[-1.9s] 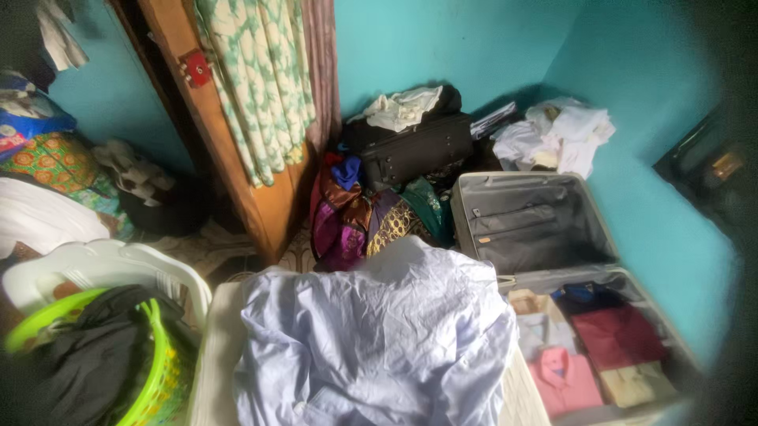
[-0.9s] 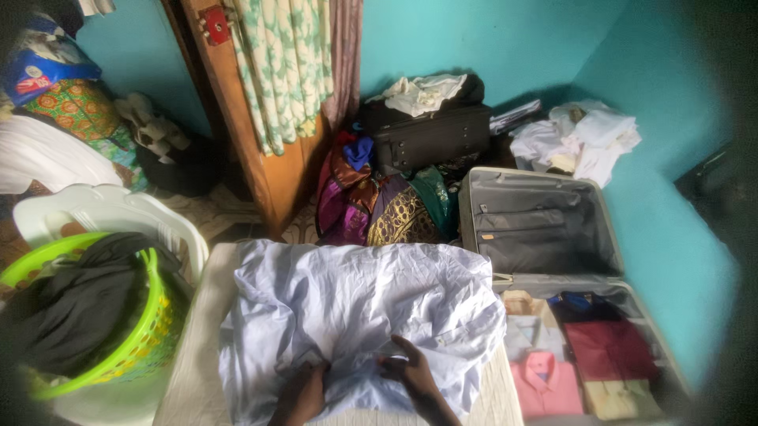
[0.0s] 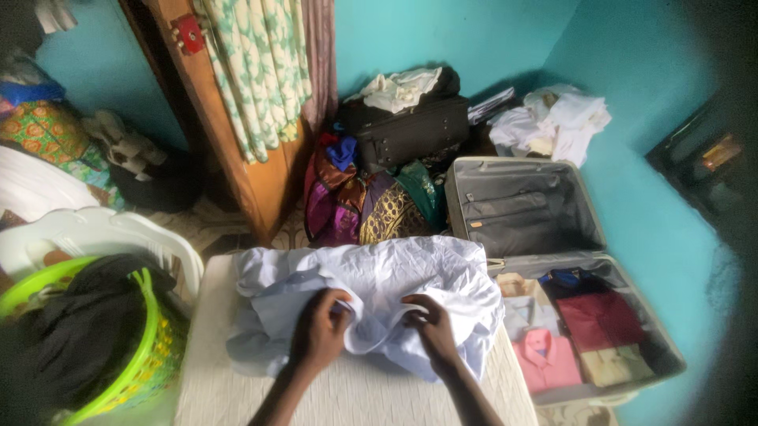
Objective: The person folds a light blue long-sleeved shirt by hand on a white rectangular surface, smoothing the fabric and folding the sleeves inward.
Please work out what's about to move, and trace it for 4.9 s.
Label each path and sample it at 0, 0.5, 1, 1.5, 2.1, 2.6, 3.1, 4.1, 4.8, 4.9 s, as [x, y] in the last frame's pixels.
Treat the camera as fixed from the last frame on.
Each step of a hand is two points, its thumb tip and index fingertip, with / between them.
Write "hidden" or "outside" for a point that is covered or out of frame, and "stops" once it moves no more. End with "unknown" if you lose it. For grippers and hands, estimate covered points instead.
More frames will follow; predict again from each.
light blue long-sleeved shirt: [371, 302] [369, 298] [372, 297] [370, 297] [378, 299] [379, 292] [384, 291] [374, 294] [363, 261] [367, 263]
left hand: [346, 310]/[346, 299] [368, 324]/[355, 307] [372, 308]/[365, 302] [374, 314]/[371, 312] [330, 352]/[331, 341] [368, 344]/[353, 317] [352, 366]/[346, 359] [319, 353]/[323, 341] [318, 197]/[295, 164] [335, 196]/[314, 156]
right hand: [407, 322]/[402, 302] [376, 327]/[372, 328] [378, 311]/[377, 310] [379, 317]/[389, 315] [402, 305]/[404, 298] [370, 325]/[368, 314] [365, 360]/[357, 352] [361, 367]/[336, 324] [359, 183]/[353, 169] [368, 179]/[365, 165]

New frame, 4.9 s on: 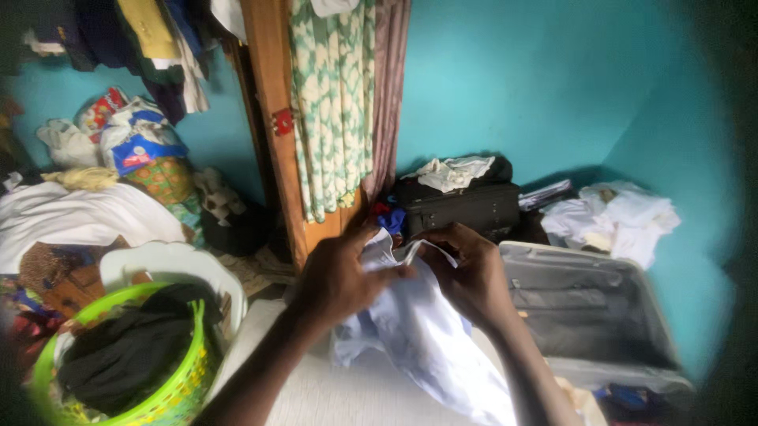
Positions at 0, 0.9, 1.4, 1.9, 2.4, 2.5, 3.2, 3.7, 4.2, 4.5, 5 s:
light blue long-sleeved shirt: [417, 329] [322, 311] [339, 334] [362, 331] [346, 315] [346, 309] [319, 346] [342, 391] [333, 382] [344, 375] [413, 358]
left hand: [395, 262]/[380, 226] [247, 219]/[250, 202] [299, 214]/[284, 209] [366, 222]/[347, 211] [337, 192]/[320, 178] [326, 183]/[308, 171] [226, 217]/[202, 214] [292, 314]/[258, 279] [335, 403]/[318, 425] [334, 346]/[328, 355] [389, 315]/[366, 303]
right hand: [425, 251]/[424, 238] [434, 306]/[431, 298] [395, 374]/[381, 370] [385, 344]/[395, 341] [381, 355]/[384, 351] [397, 357]/[394, 350] [466, 418]/[472, 417] outside outside outside outside

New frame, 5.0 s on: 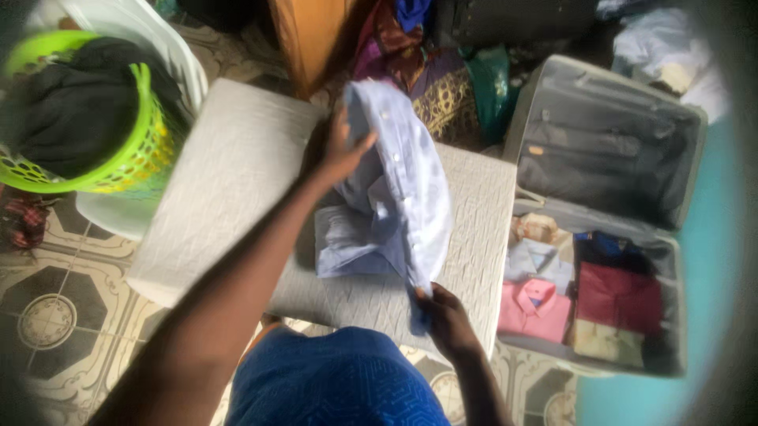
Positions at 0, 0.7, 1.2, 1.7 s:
light blue long-sleeved shirt: [393, 189] [380, 175] [359, 168] [359, 173]
left hand: [375, 140]/[352, 121] [223, 168]/[221, 156] [357, 263]/[351, 257] [323, 252]/[318, 252]
right hand: [419, 292]/[414, 293] [419, 296]/[416, 295] [358, 278]/[352, 278] [355, 280]/[354, 275]

